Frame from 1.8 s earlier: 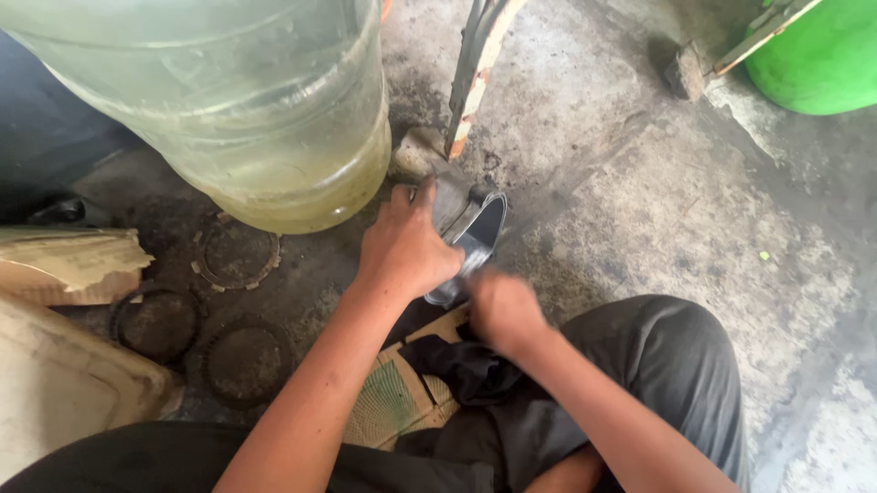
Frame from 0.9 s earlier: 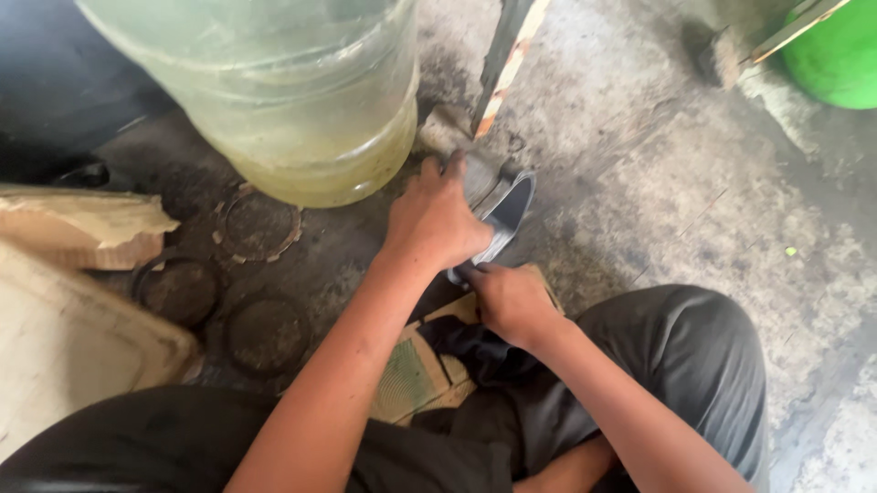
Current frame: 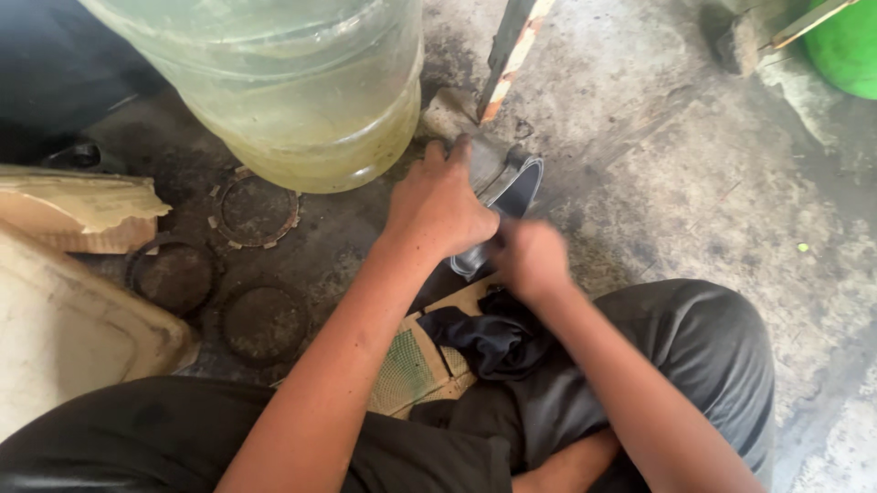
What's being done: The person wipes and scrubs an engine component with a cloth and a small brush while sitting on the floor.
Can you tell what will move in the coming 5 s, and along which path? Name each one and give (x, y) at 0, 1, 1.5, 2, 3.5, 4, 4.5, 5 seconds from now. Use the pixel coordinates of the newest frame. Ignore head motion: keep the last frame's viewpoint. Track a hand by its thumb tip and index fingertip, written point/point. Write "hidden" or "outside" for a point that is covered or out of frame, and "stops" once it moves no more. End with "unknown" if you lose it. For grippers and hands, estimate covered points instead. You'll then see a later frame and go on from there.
small dark scrubber: (496, 238) (471, 265) (511, 227) hidden hidden hidden hidden hidden
right hand: (491, 248)/(498, 241) (499, 292)/(486, 274) (517, 240)/(517, 237) (500, 287)/(499, 279) (495, 252)/(496, 252) (498, 270)/(496, 262) (510, 264)/(512, 266) (506, 280)/(504, 275)

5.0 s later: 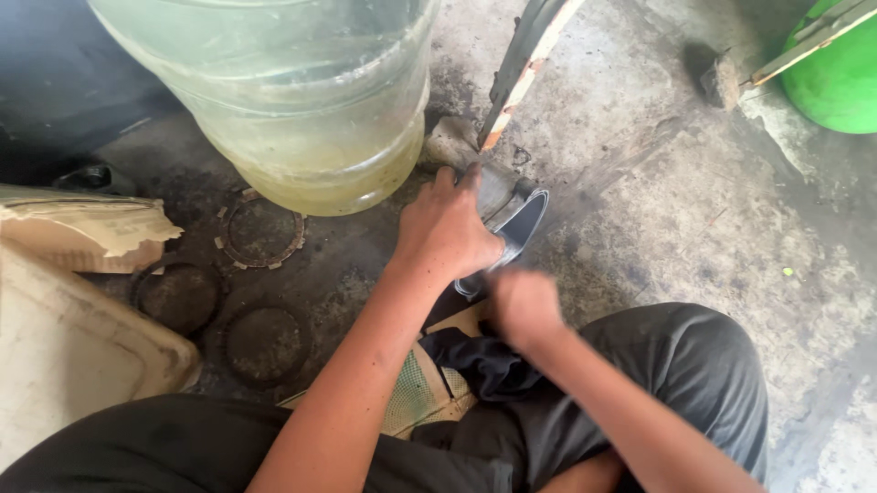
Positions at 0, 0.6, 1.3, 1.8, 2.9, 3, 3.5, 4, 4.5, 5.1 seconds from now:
gray metal engine cover: (503, 223) (506, 221) (502, 217) (505, 211) stops
left hand: (487, 248)/(467, 164) (492, 244)/(470, 157) (487, 233)/(466, 149) (488, 225)/(468, 150) (490, 225)/(474, 151) (487, 225)/(475, 149) (490, 234)/(470, 152) (488, 229)/(469, 148) (486, 236)/(471, 150) (492, 231)/(473, 148)
right hand: (505, 293)/(503, 289) (496, 284)/(498, 287) (514, 247)/(509, 236) (497, 273)/(491, 267) (501, 260)/(491, 241) (500, 264)/(491, 244) (499, 272)/(491, 251) (493, 270)/(477, 250) (505, 298)/(484, 269) (494, 270)/(485, 247)

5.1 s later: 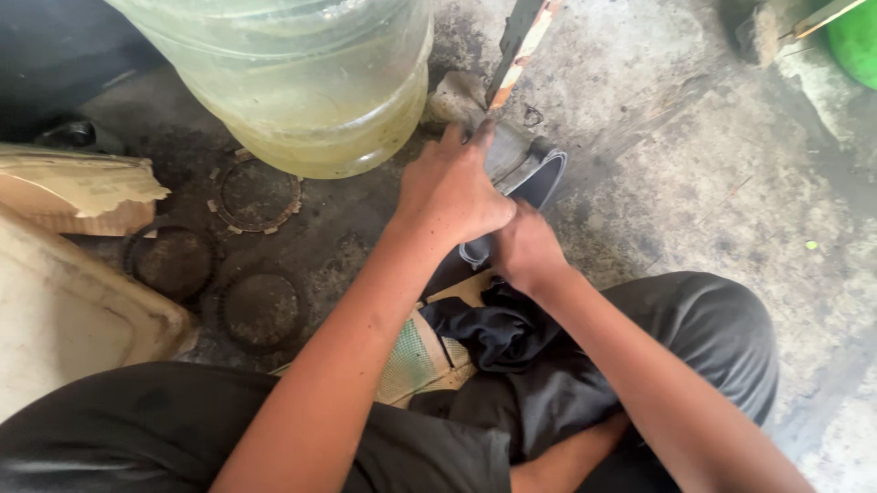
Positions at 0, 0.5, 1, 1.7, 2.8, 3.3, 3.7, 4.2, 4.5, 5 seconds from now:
gray metal engine cover: (518, 183) (520, 190) (517, 193) (520, 199) (521, 200) (526, 201) (529, 198) (524, 195) (521, 195) (527, 188)
left hand: (500, 208)/(484, 118) (495, 209)/(492, 122) (491, 213)/(492, 121) (494, 210)/(492, 123) (500, 211)/(495, 130) (503, 216)/(498, 126) (505, 217)/(499, 128) (506, 216)/(495, 130) (500, 218)/(488, 132) (508, 206)/(496, 118)
right hand: (500, 249)/(491, 225) (513, 283)/(492, 248) (498, 262)/(488, 235) (500, 279)/(478, 248) (520, 285)/(506, 257) (519, 281)/(495, 246) (514, 275)/(496, 244) (513, 266)/(490, 237) (506, 269)/(501, 244) (525, 264)/(512, 226)

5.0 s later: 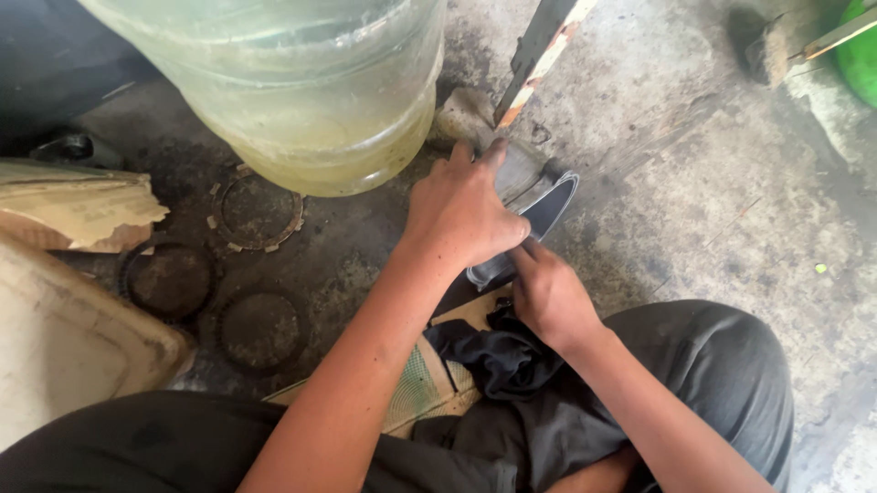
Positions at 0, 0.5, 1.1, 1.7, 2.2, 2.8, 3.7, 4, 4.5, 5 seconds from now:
black cloth rag: (502, 356) (502, 356) (502, 356) (502, 356) (502, 356) (502, 356) (502, 356) (498, 357) (533, 327) (508, 331)
right hand: (523, 283)/(511, 244) (509, 294)/(503, 258) (504, 291)/(498, 254) (512, 272)/(516, 257) (523, 274)/(520, 258) (523, 288)/(524, 258) (577, 261)/(591, 246) (501, 326)/(498, 303) (562, 254)/(579, 228) (526, 230)/(525, 208)

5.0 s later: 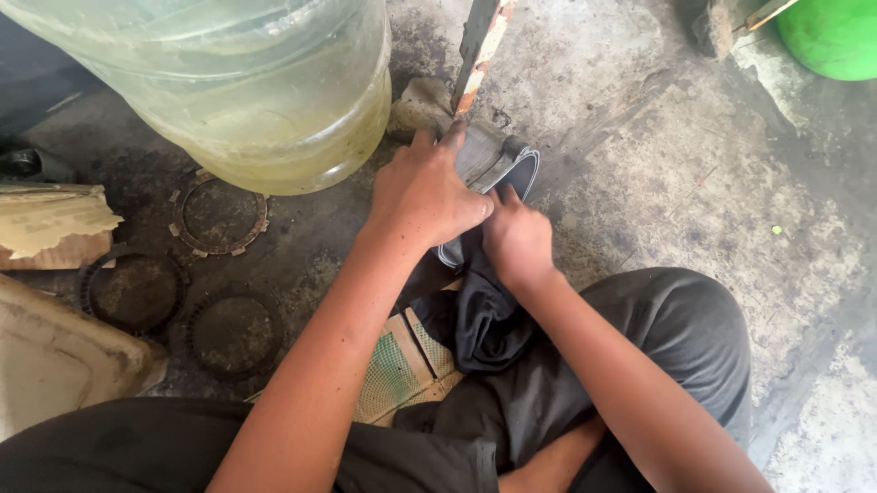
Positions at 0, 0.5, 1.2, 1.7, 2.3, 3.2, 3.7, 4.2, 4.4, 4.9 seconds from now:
gray metal engine cover: (491, 182) (488, 188) (491, 180) (475, 190) (487, 186) (486, 194) (494, 196) (484, 212) (484, 214) (499, 212)
black cloth rag: (482, 312) (477, 321) (488, 298) (473, 303) (475, 302) (484, 304) (471, 326) (449, 366) stops
left hand: (473, 203)/(453, 118) (466, 211)/(451, 123) (476, 204)/(458, 124) (462, 208)/(438, 131) (472, 205)/(453, 122) (463, 211)/(455, 128) (471, 207)/(458, 125) (468, 218)/(445, 129) (457, 219)/(442, 130) (476, 218)/(461, 124)
right hand: (495, 215)/(493, 193) (478, 261)/(469, 247) (511, 219)/(508, 209) (495, 218)/(499, 214) (465, 212)/(469, 211) (494, 243)/(489, 234) (510, 328)/(491, 305) (550, 274)/(575, 260) (550, 274)/(552, 249) (562, 211)/(569, 216)

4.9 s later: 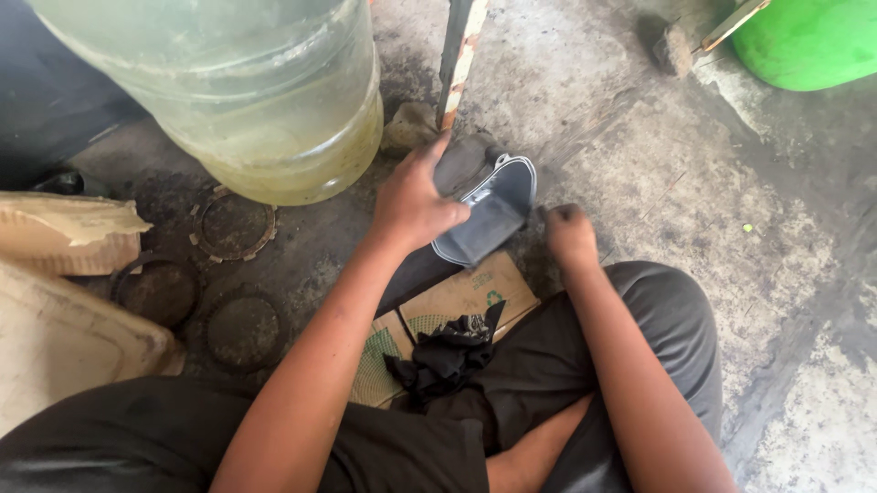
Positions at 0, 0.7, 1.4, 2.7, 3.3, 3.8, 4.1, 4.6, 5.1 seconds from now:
gray metal engine cover: (480, 204) (500, 203) (450, 199) (459, 190) stops
small dark scrubber: (544, 214) (577, 188) (514, 209) (477, 220) (475, 224) (479, 228) (485, 218) (457, 240) (469, 219)
left hand: (458, 209)/(442, 130) (445, 209)/(459, 134) (430, 197)/(435, 130) (442, 192)/(448, 128) stops
right hand: (545, 209)/(553, 215) (578, 180)/(549, 175) (525, 201)/(519, 213) (473, 223)/(474, 215) (478, 242)/(473, 228) (485, 254)/(482, 234) (495, 231)/(483, 212) (479, 269)/(463, 242) (473, 234)/(467, 211)

